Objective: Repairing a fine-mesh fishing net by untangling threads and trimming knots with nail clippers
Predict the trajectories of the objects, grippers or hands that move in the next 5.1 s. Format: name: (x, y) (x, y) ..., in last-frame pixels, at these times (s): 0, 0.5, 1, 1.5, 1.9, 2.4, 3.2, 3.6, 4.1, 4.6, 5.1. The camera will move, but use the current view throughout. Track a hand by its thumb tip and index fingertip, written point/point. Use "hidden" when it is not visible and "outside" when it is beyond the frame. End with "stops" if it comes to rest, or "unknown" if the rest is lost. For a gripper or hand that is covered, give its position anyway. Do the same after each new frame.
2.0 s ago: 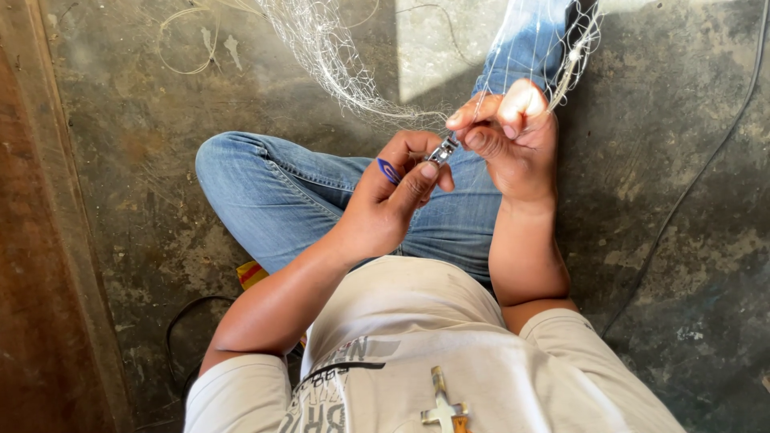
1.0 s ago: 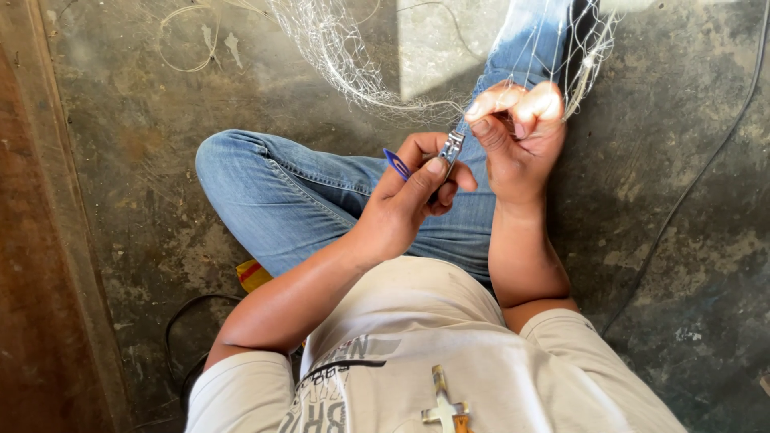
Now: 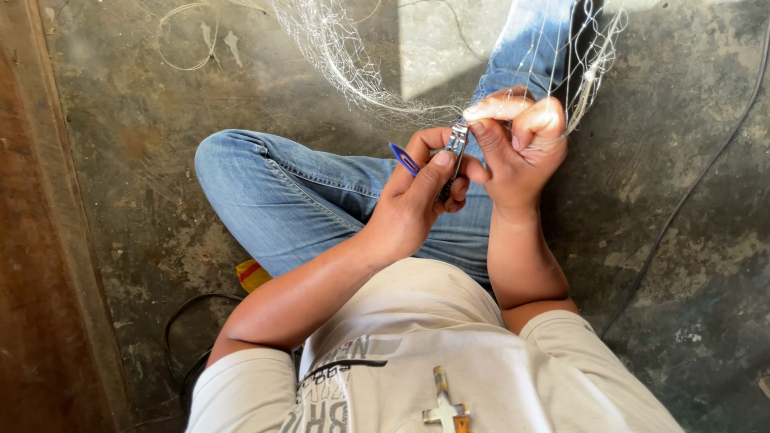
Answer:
silver nail clippers: (456, 147) (455, 147) (458, 147) (459, 147) (458, 145) (452, 144) (349, 142) (429, 110) (428, 99) (458, 67) (438, 63)
blue netting needle: (407, 161) (407, 159) (410, 158) (411, 159) (408, 157) (404, 157) (305, 170) (412, 127) (423, 129) (432, 93) (415, 90)
white fine-mesh fishing net: (349, 72) (350, 72) (352, 71) (349, 70) (347, 70) (345, 70) (336, 74) (311, 74) (333, 67) (316, 60) (322, 32)
left hand: (444, 158)/(461, 142) (446, 156)/(462, 141) (451, 158)/(464, 146) (451, 157)/(465, 143) (451, 154)/(465, 139) (446, 153)/(461, 139) (348, 156)/(369, 127) (461, 120)/(458, 119) (428, 122)/(439, 118) (489, 93)/(485, 65) (451, 84)/(455, 86)
right hand: (472, 116)/(513, 149) (471, 115)/(510, 149) (473, 114)/(511, 149) (473, 118)/(512, 147) (471, 114)/(509, 148) (468, 113)/(506, 149) (503, 116)/(536, 129) (556, 114)/(543, 118) (586, 121)/(562, 121) (571, 116)/(561, 110) (564, 88)/(550, 85)

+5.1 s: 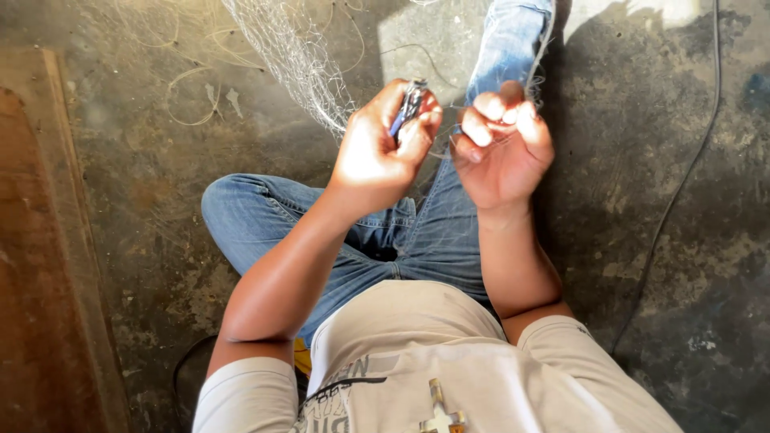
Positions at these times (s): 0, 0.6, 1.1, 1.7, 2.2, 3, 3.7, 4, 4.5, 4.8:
silver nail clippers: (413, 101) (378, 77) (361, 79) (326, 106) (350, 100) (427, 112) (422, 110) (421, 110) (389, 108) (338, 242)
blue netting needle: (396, 125) (359, 104) (340, 105) (316, 138) (341, 131) (426, 162) (424, 153) (424, 153) (391, 153) (332, 270)
white fine-mesh fishing net: (313, 84) (271, 76) (280, 60) (252, 80) (274, 73) (292, 68) (285, 71) (287, 72) (283, 71) (303, 90)
left hand: (426, 118)/(429, 119) (409, 85)/(414, 74) (397, 82)/(398, 96) (365, 106)/(367, 106) (387, 110)/(373, 91) (432, 122)/(421, 85) (417, 114)/(412, 81) (413, 113)/(411, 85) (385, 122)/(381, 85) (347, 246)/(341, 228)
right hand: (525, 113)/(513, 112) (464, 95)/(458, 88) (484, 92)/(468, 94) (447, 112)/(422, 79) (464, 113)/(444, 87) (473, 126)/(455, 91) (464, 129)/(448, 97) (459, 128)/(442, 91) (486, 104)/(464, 75) (534, 75)/(522, 46)

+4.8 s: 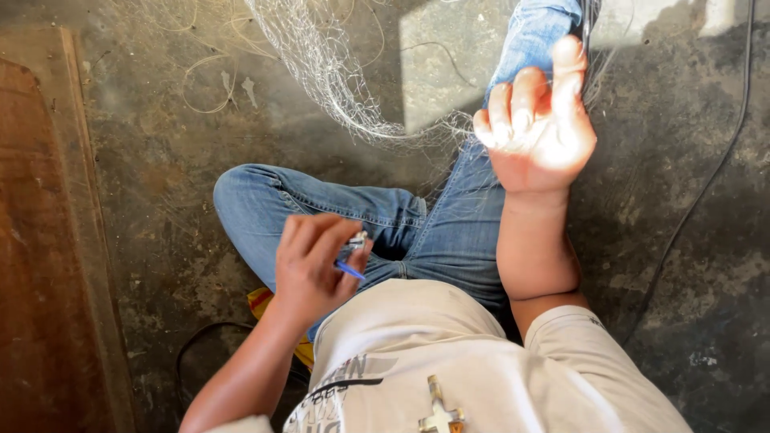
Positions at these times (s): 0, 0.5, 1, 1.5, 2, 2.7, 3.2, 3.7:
silver nail clippers: (355, 241) (328, 296) (313, 297) stops
blue netting needle: (349, 269) (324, 311) (356, 252) (424, 129) (393, 52) (381, 48) (395, 59) (390, 17)
white fine-mesh fishing net: (331, 84) (326, 88) (317, 90) (323, 79) (309, 32) (301, 24) stops
left hand: (365, 246)/(360, 227) (335, 309)/(326, 288) (415, 315)/(453, 288) (483, 145)/(472, 103) (451, 59)/(451, 61) (435, 59)/(435, 69) (452, 71)/(454, 77) (442, 15)/(449, 16)
right hand: (573, 83)/(564, 52) (560, 70)/(548, 31) (541, 83)/(528, 55) (540, 92)/(528, 62) (538, 85)/(528, 54) (539, 88)/(531, 79) (541, 82)/(532, 68) (542, 71)/(529, 63)

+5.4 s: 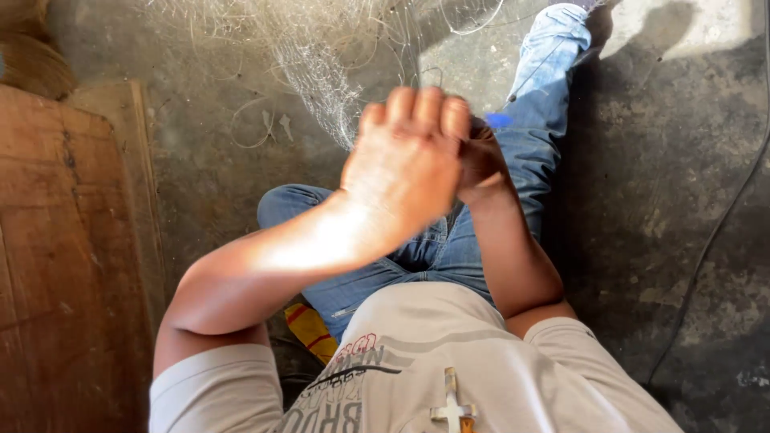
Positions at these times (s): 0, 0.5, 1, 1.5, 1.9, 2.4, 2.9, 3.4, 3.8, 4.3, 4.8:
blue netting needle: (493, 121) (404, 111) (391, 97) (379, 104) (380, 129) (414, 140) (392, 140) (400, 142) (380, 152) (316, 192) (303, 201)
left hand: (443, 142)/(446, 121) (409, 133)/(400, 129) (420, 103)/(419, 116) (412, 106)/(412, 121) (410, 142)/(405, 133) (431, 142)/(443, 127) (406, 133)/(409, 120) (410, 135)/(414, 131) (394, 146)/(395, 143) (333, 183)/(339, 182) (322, 192)/(326, 192)
right hand: (440, 138)/(425, 117) (442, 124)/(429, 115) (440, 122)/(426, 113) (439, 121)/(431, 112) (433, 126)/(427, 117) (431, 122)/(424, 111) (427, 127)/(424, 119) (424, 124)/(425, 118) (431, 113)/(425, 109) (435, 115)/(433, 116) (439, 114)/(434, 111)

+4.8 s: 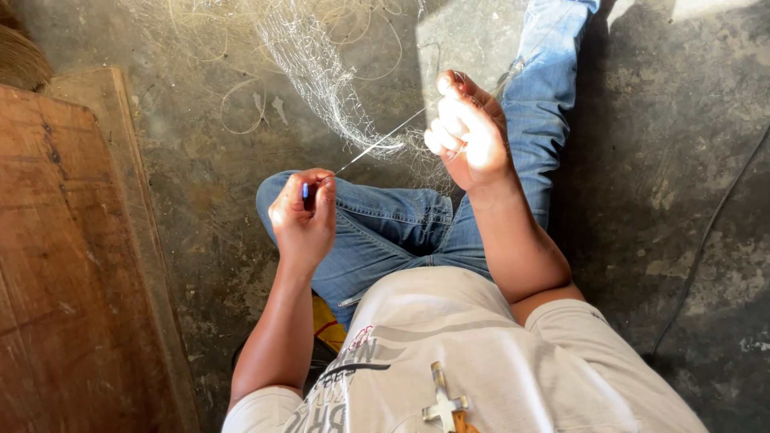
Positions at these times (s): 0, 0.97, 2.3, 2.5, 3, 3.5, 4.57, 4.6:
blue netting needle: (306, 191) (369, 111) (451, 121) (445, 192) (395, 126) (356, 122) (421, 112) (421, 112)
white fine-mesh fishing net: (325, 91) (320, 76) (316, 82) (327, 90) (318, 88) stops
left hand: (325, 181)/(329, 182) (360, 121)/(368, 102) (457, 126)/(458, 117) (457, 199)/(456, 207) (393, 141)/(400, 118) (385, 130)/(388, 130) (418, 117)/(425, 105) (419, 117)/(426, 106)
right hand: (449, 95)/(443, 91) (444, 99)/(438, 98) (441, 108)/(428, 100) (451, 129)/(435, 96) (455, 100)/(440, 97) (453, 98)/(445, 104) (452, 99)/(436, 100) (451, 100)/(436, 100)

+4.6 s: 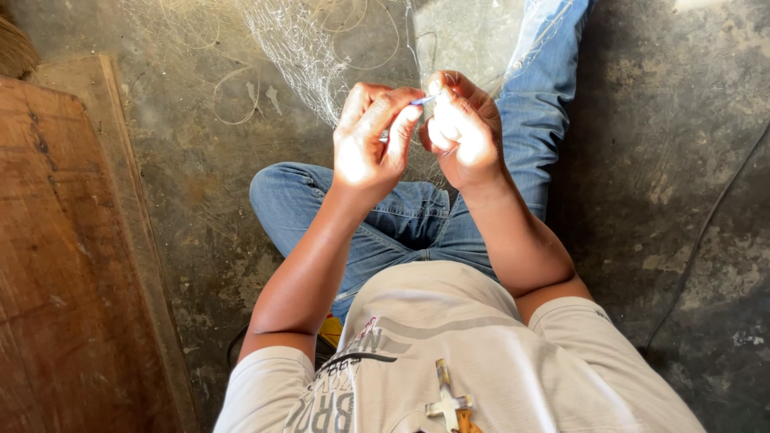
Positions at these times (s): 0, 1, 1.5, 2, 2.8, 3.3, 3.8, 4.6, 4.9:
blue netting needle: (415, 103) (273, 172) (382, 211) (406, 227) (368, 77) (345, 102) (333, 182) (342, 222) (370, 234)
white fine-mesh fishing net: (308, 75) (317, 91) (315, 94) (315, 90) (300, 67) (304, 71) (317, 90) stops
left hand: (413, 109)/(420, 97) (290, 175)/(295, 168) (371, 217)/(393, 203) (385, 230)/(411, 222) (401, 76)/(398, 94) (373, 121)/(372, 128) (354, 176)/(360, 170) (367, 208)/(383, 209) (392, 223)/(411, 223)
right hand: (447, 91)/(432, 92) (441, 92)/(431, 92) (439, 92)/(430, 94) (441, 91)/(434, 89) (434, 89)/(424, 91) (436, 87)/(426, 89) (437, 90)/(426, 86) (445, 99)/(442, 86) (451, 112)/(455, 97)

